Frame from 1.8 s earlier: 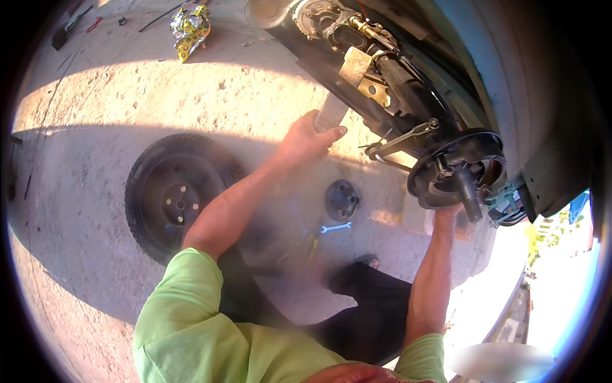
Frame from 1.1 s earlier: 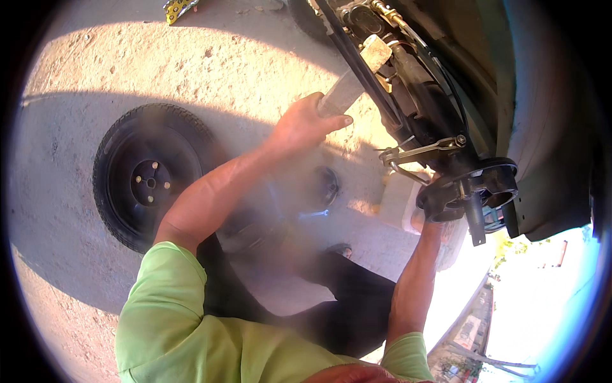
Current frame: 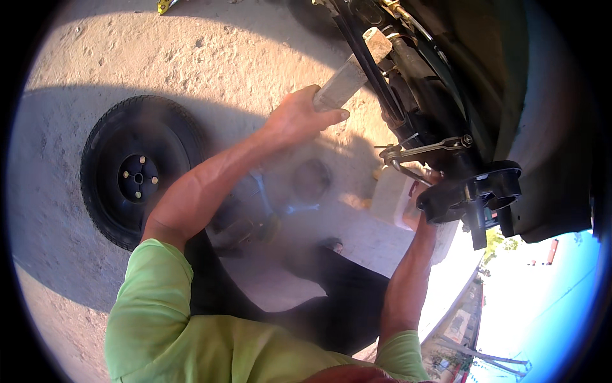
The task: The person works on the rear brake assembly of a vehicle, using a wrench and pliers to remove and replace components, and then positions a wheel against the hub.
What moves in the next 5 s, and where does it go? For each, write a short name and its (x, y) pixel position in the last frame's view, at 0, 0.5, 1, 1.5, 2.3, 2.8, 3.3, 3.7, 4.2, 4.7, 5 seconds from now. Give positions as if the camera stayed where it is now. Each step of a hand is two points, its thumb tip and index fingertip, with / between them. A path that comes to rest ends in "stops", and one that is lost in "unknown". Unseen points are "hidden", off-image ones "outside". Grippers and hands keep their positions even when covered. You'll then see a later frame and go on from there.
curved metal leaf spring: (322, 102) (308, 93) (310, 93) (313, 86) (311, 96) (292, 109) (259, 178) (251, 180) (285, 192) stops
black wheel with tire: (139, 178) (139, 178) (139, 178) (139, 178) (139, 178) (139, 178) (139, 178) (139, 178) (141, 174) (139, 161) (162, 119)
left hand: (342, 115)/(322, 103) (329, 104)/(312, 99) (329, 106)/(312, 99) (335, 99)/(317, 94) (329, 110)/(319, 106) (313, 113)/(298, 124) (272, 171)/(258, 176) (263, 175)/(251, 180) (93, 157)/(79, 164) (75, 167)/(86, 166) (111, 74)/(100, 66)
right hand: (426, 174)/(446, 169) (426, 175)/(449, 174) (424, 172)/(447, 171) (424, 173)/(446, 173) (420, 165)/(443, 160) (419, 166)/(443, 161) (416, 167)/(436, 157) (415, 170)/(435, 161) (413, 179)/(436, 170) (425, 171)/(446, 167) (423, 168)/(446, 166)

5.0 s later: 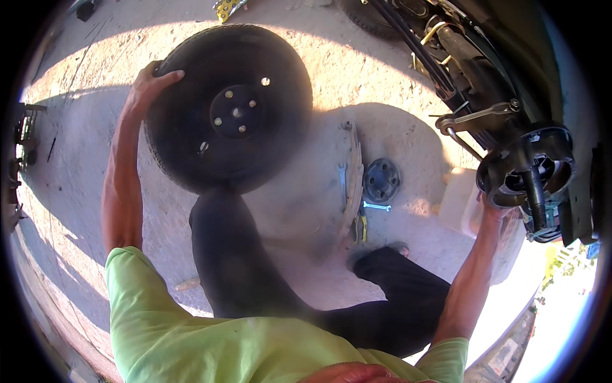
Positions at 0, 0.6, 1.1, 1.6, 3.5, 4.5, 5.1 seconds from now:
black wheel with tire: (236, 112) (309, 86) (323, 91) (321, 88) (325, 73) (330, 62) (339, 58)
left hand: (184, 71)/(172, 65) (282, 42)/outside (323, 74)/(296, 11) (317, 69)/(297, 7) (368, 42)/(374, 13) (370, 33)/outside (384, 37)/(374, 9)
right hand: (490, 168)/(511, 166) (485, 169)/(508, 170) (484, 174)/(506, 176) (482, 165)/(500, 166) (488, 169)/(498, 175) (488, 172)/(494, 177) (476, 175)/(500, 179)

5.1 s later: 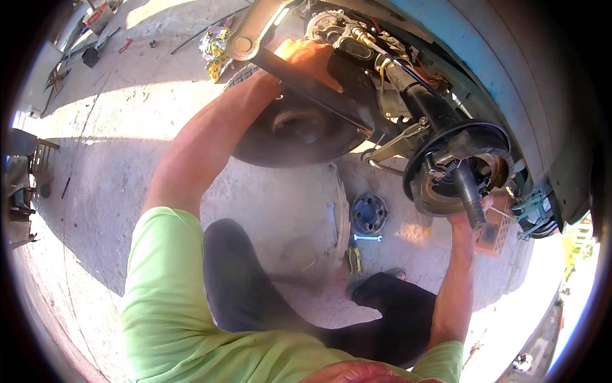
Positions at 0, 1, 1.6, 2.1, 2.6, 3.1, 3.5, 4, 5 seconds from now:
left hand: (334, 88)/(325, 63) (342, 84)/(327, 64) (347, 85)/(332, 60) (326, 75)/(319, 48) (332, 74)/(325, 46) (343, 77)/(329, 46) (338, 65)/(332, 39) (263, 50)/(286, 34) (243, 14)/(272, 19)
right hand: (451, 190)/(475, 187) (448, 184)/(468, 169) (460, 181)/(490, 165) (457, 172)/(487, 158) unknown

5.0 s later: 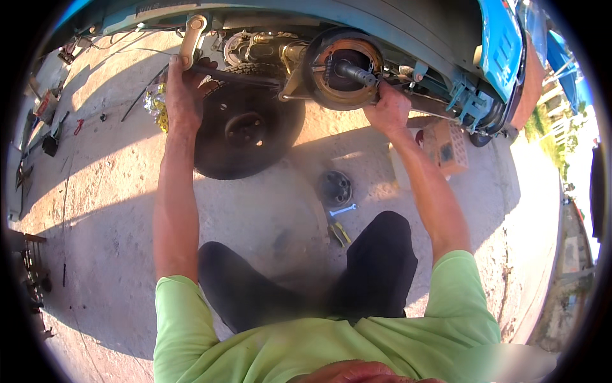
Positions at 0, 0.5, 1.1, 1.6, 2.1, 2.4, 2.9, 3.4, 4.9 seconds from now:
left hand: (175, 58)/(194, 56) (162, 59)/(179, 58) (172, 58)/(171, 60) (168, 51)/(197, 42) (157, 60)/(174, 60) (159, 59)/(175, 60) (165, 55)/(176, 58) (156, 61)/(171, 62) (149, 61)/(171, 53)
right hand: (364, 97)/(371, 84) (354, 103)/(359, 90) (353, 156)/(351, 142) (307, 186)/(300, 181) (312, 177)/(308, 173) (311, 178)/(307, 173) (309, 177)/(305, 174) (309, 179)/(305, 176) (333, 200)/(329, 197)

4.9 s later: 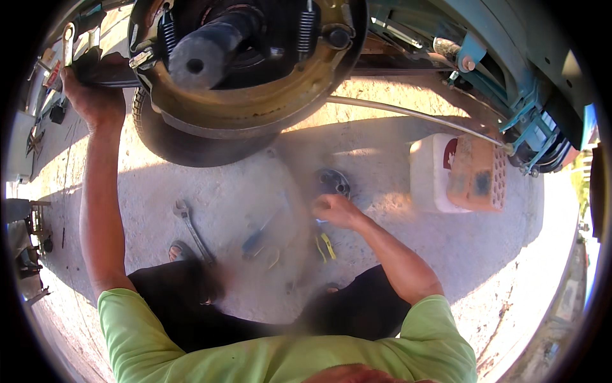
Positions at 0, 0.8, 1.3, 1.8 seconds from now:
left hand: (67, 71)/(94, 48) (89, 68)/(115, 49) (179, 180)/(182, 170) (204, 222)/(203, 212)
right hand: (316, 212)/(316, 204) (301, 224)/(301, 217) (305, 214)/(305, 208) (302, 207)/(305, 202)

